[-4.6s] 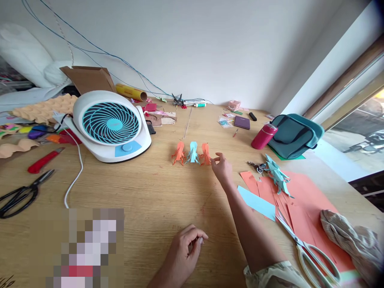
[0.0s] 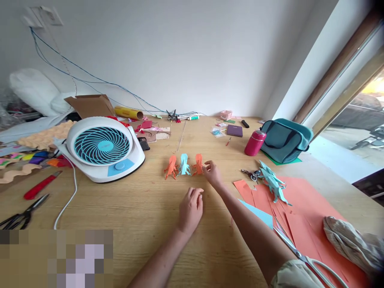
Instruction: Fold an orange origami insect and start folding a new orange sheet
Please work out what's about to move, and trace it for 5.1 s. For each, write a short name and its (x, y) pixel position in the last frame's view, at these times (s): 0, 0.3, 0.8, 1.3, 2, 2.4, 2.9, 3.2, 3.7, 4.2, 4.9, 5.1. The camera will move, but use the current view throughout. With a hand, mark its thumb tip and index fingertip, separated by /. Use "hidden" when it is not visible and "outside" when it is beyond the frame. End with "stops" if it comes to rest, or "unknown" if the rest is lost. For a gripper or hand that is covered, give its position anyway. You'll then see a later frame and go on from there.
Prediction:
white-handled scissors: (303, 260) (303, 260) (303, 260) (303, 260) (306, 261) (348, 268) outside outside outside stops
orange paper strip: (298, 234) (298, 234) (298, 234) (298, 234) (298, 234) (298, 234) (298, 234) (298, 234) (302, 240) (256, 246) (253, 227) (250, 230)
light blue paper strip: (259, 215) (259, 215) (259, 215) (259, 215) (259, 215) (259, 215) (259, 215) (259, 215) (259, 215) (259, 215) (229, 208) (228, 212)
left hand: (197, 196)/(203, 192) (197, 200)/(202, 197) (199, 224)/(206, 220) (185, 269)/(192, 263) (178, 266)/(182, 264) (180, 267)/(182, 265) (179, 266)/(181, 265) (180, 265)/(183, 264) (180, 266)/(183, 267) (227, 258)/(230, 237) (237, 241)/(235, 223) (231, 236)/(228, 216)
right hand: (203, 167)/(205, 164) (203, 174)/(205, 172) (197, 186)/(200, 180) (204, 262)/(197, 246) (311, 271)/(314, 268) (345, 277)/(348, 274) outside outside (300, 242)/(307, 238) (260, 248)/(257, 230) (250, 254)/(249, 229) (253, 256)/(255, 231)

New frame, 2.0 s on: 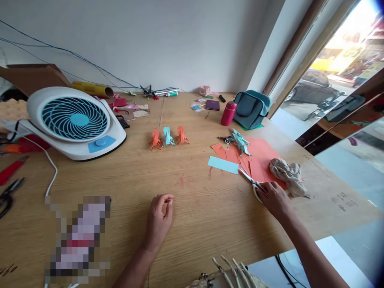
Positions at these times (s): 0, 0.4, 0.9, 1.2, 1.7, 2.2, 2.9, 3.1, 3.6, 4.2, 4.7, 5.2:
white-handled scissors: (255, 185) (276, 182) (297, 177) (301, 186) stops
orange paper strip: (247, 166) (247, 166) (247, 166) (247, 166) (254, 174) (224, 181) (223, 171) (221, 173) (210, 164) (213, 157) (213, 146) (212, 148)
light blue paper strip: (223, 165) (223, 165) (223, 165) (223, 165) (223, 165) (223, 165) (206, 162) (205, 165) (205, 161) (209, 152) (209, 145) (209, 144)
orange paper scraps: (220, 152) (220, 152) (220, 152) (220, 152) (220, 152) (220, 152) (220, 152) (220, 152) (219, 151) (211, 143) (216, 141) (216, 140)
left hand: (170, 201)/(173, 200) (171, 201)/(173, 200) (170, 201)/(172, 201) (171, 201)/(173, 201) (171, 201)/(174, 202) (205, 192)/(207, 179) (212, 182)/(211, 173) (208, 180)/(205, 169) (205, 175)/(202, 166) (215, 169)/(214, 159) (221, 162)/(219, 152) (210, 194)/(211, 182)
right hand: (257, 189)/(259, 188) (273, 187)/(276, 186) (294, 181)/(299, 181) (298, 189)/(303, 188) (253, 176)/(258, 173) (227, 182)/(226, 173) (221, 188)/(221, 175) (223, 189)/(225, 175) (219, 170)/(220, 161) (252, 177)/(257, 170) (258, 177)/(258, 169) (257, 172)/(257, 163)

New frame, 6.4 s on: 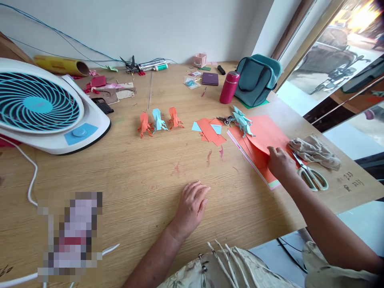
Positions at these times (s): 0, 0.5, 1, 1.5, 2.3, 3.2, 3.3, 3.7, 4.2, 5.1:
white-handled scissors: (308, 172) (308, 172) (308, 172) (308, 172) (296, 159) (269, 154) stops
orange paper sheet: (268, 136) (276, 124) (238, 145) (184, 185) (187, 189) (176, 185) (177, 182) (184, 188) (184, 183) (189, 173)
left hand: (203, 200)/(211, 190) (201, 197)/(209, 190) (194, 187)/(200, 183) (175, 183)/(174, 184) (172, 180)/(172, 178) (162, 178)/(162, 171) (163, 178)/(162, 172) (161, 181)/(151, 167) (162, 200)/(176, 194) (171, 162)/(168, 156)
right hand: (271, 158)/(267, 150) (300, 117)/(299, 116) (241, 175)/(229, 172) (201, 221)/(196, 206) (292, 165)/(294, 163) (211, 173)/(201, 163) (213, 175)/(201, 170) (213, 187)/(204, 185) (215, 186)/(210, 187) (213, 174)/(223, 180)

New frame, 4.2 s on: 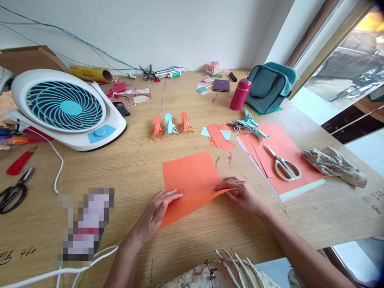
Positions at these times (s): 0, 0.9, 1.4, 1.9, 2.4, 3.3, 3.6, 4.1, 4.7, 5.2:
orange paper sheet: (192, 186) (196, 178) (197, 178) (197, 178) (197, 179) (195, 185) (199, 195) (200, 198) (199, 199) (196, 201)
left hand: (170, 201)/(183, 196) (180, 165)/(177, 158) (195, 165)/(191, 164) (198, 171)/(192, 163) (196, 169)/(192, 163) (192, 170)/(189, 172) (195, 179)/(190, 181) (198, 179)/(193, 185) (196, 179)/(191, 186) (194, 179)/(187, 185)
right hand: (222, 191)/(217, 192) (221, 179)/(231, 186) (221, 177)/(221, 179) (222, 174)/(220, 169) (220, 172)/(220, 166) (220, 169)/(219, 164) (218, 166)/(218, 172) (217, 167)/(224, 177) (219, 166)/(220, 176) (217, 167)/(220, 177)

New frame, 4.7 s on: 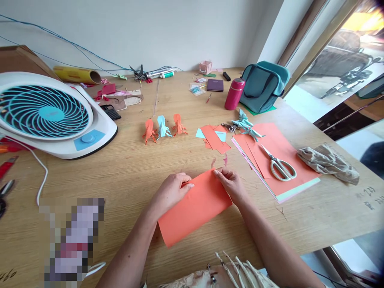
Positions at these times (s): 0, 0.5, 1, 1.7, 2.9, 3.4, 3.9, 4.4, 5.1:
orange paper sheet: (194, 206) (192, 209) (187, 215) (178, 217) (186, 201) (194, 183) stops
left hand: (191, 185)/(186, 193) (190, 185)/(182, 192) (185, 189)/(177, 195) (178, 191)/(171, 196) (177, 184)/(174, 190) (169, 171)/(162, 179) (169, 170)/(157, 180) stops
right hand: (215, 171)/(216, 180) (212, 171)/(216, 181) (210, 174)/(212, 184) (193, 177)/(199, 185) (206, 174)/(207, 181) (221, 165)/(221, 171) (223, 164)/(222, 170) stops

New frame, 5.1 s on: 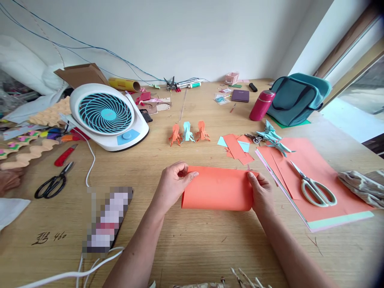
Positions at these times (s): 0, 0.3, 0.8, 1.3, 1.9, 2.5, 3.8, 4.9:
orange paper sheet: (218, 189) (218, 188) (218, 188) (218, 188) (216, 192) (215, 203) stops
left hand: (196, 173)/(183, 180) (197, 173)/(183, 180) (195, 172)/(184, 179) (195, 170)/(184, 178) (194, 174)/(183, 180) (189, 188)/(180, 194) (209, 197)/(211, 197) (227, 211)/(219, 193)
right hand: (248, 174)/(246, 179) (248, 174)/(247, 179) (249, 173)/(246, 179) (248, 174)/(245, 180) (238, 175)/(242, 185) (231, 183)/(237, 190) (231, 184)/(234, 186) (241, 193)/(232, 188)

